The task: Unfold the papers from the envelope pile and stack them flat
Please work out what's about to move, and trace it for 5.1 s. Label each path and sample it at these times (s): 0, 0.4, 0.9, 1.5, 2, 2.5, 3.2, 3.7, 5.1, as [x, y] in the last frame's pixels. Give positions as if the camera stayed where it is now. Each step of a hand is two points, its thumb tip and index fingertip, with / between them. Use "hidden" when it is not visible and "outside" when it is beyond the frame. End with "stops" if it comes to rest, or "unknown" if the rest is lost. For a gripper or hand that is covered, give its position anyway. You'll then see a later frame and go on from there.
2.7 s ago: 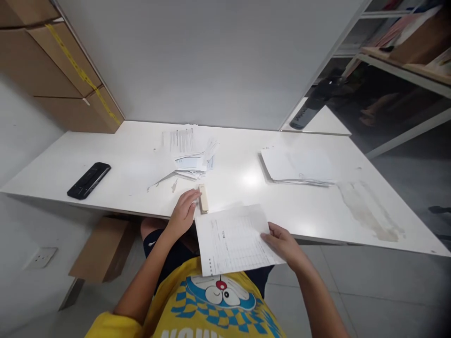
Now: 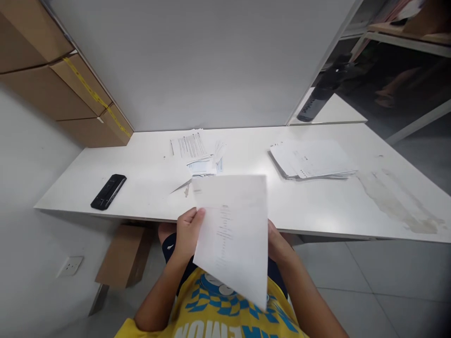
white sheet with faint print: [233, 235] [227, 224] [255, 214] [261, 189] hidden hidden hidden hidden hidden
sheet with portrait photo: hidden hidden [174, 173] [243, 223] [255, 210] [262, 196] [262, 191] [250, 231] hidden
left hand: [201, 209]/[198, 221] [197, 193]/[196, 191] [182, 187]/[181, 182] [215, 184]/[216, 192] [229, 179]/[229, 178] [237, 191]/[238, 187] [236, 177]/[236, 171] [215, 202]/[218, 199] [203, 199]/[203, 189]
right hand: [263, 224]/[238, 209] [249, 217]/[246, 208] [270, 217]/[269, 211] [258, 214]/[253, 211] [274, 219]/[267, 206] [298, 202]/[300, 192] [289, 198]/[286, 194] [277, 226]/[273, 222] unknown

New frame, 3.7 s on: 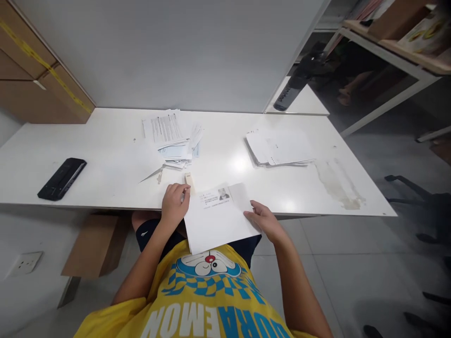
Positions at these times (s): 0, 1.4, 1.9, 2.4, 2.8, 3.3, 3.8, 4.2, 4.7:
sheet with portrait photo: [220, 217] hidden [279, 147] stops
sheets with printed table: hidden hidden [134, 159] [191, 195] [228, 188] [254, 189] [213, 220] [222, 220] [224, 215]
left hand: [187, 190]/[191, 187] [174, 187]/[175, 177] [134, 175]/[139, 180] [163, 199]/[160, 191] [185, 206]/[179, 193] [213, 205]/[217, 191] [181, 216]/[177, 207] [184, 213]/[183, 202] [190, 213]/[191, 200]

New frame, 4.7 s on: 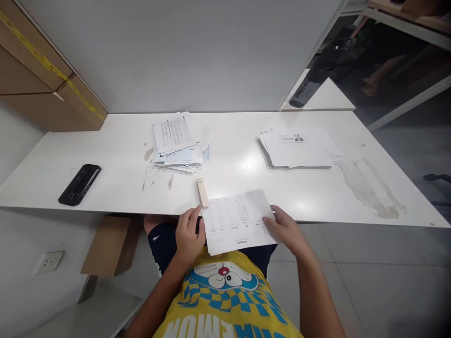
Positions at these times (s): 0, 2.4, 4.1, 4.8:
sheets with printed table: [238, 222] [303, 146] stops
sheets with dense text: [173, 134] [192, 146] [254, 201] [294, 211]
left hand: [203, 220]/[204, 205] [195, 166]/[201, 156] unknown
right hand: [263, 217]/[261, 209] [250, 167]/[248, 161] [278, 200]/[278, 196] [288, 218]/[290, 208]

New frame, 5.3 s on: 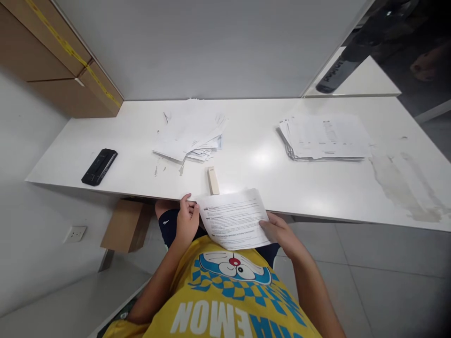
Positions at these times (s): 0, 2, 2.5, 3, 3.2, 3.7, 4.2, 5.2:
sheets with dense text: [233, 220] [259, 202] [286, 175] [323, 137] stops
mostly blank white sheet: [186, 134] [186, 134] [186, 134] [190, 144] [189, 140] [216, 172] [266, 192] hidden
sheet with printed columns: hidden hidden hidden hidden hidden [179, 155] [184, 150] [270, 209]
left hand: [197, 205]/[192, 195] [205, 197]/[220, 186] [193, 157]/[191, 143] [194, 166]/[201, 162] [193, 164]/[201, 161] [222, 213]/[232, 211] [190, 168]/[182, 158] [240, 221]/[248, 224]
right hand: [259, 219]/[250, 212] [296, 199]/[287, 196] unknown

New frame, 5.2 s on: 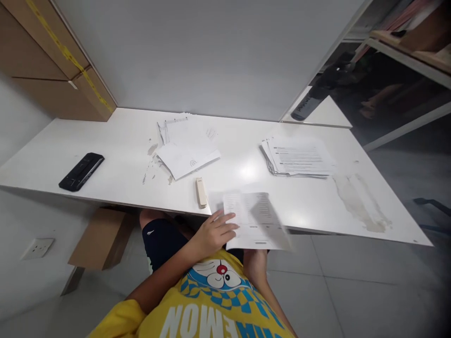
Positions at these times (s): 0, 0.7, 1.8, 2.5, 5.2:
sheet with printed columns: [254, 221] [241, 213] [276, 216] [236, 223] [298, 158]
white sheets with round stamp: [189, 159] [189, 159] [189, 159] [189, 159] [221, 194]
left hand: [227, 232]/[234, 236] [217, 234]/[222, 226] [232, 218]/[237, 214] [197, 221]/[198, 213] [192, 218]/[180, 193]

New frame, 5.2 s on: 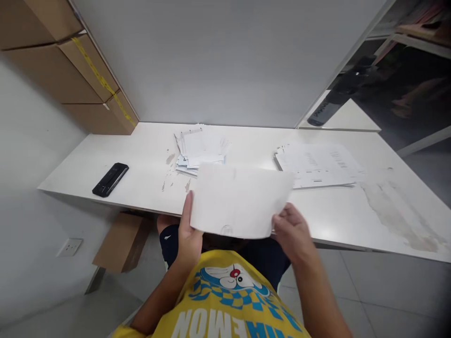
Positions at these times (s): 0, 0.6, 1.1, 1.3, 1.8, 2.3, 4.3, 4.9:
white sheets with round stamp: [240, 200] [324, 227] [306, 226] [285, 219] [245, 235] [246, 240] [320, 163] [325, 165]
left hand: [211, 223]/[199, 198] [262, 220]/[267, 217] [253, 217]/[262, 218] [250, 217]/[256, 211] [217, 228]/[209, 216] [217, 234]/[206, 214] [219, 212]/[221, 195] [197, 154]/[189, 140]
right hand: [275, 215]/[274, 207] [330, 222]/[337, 221] [320, 219]/[329, 216] [314, 222]/[320, 220] [272, 228]/[271, 227] [272, 236]/[271, 233] [286, 176]/[298, 166] [296, 171]/[319, 163]

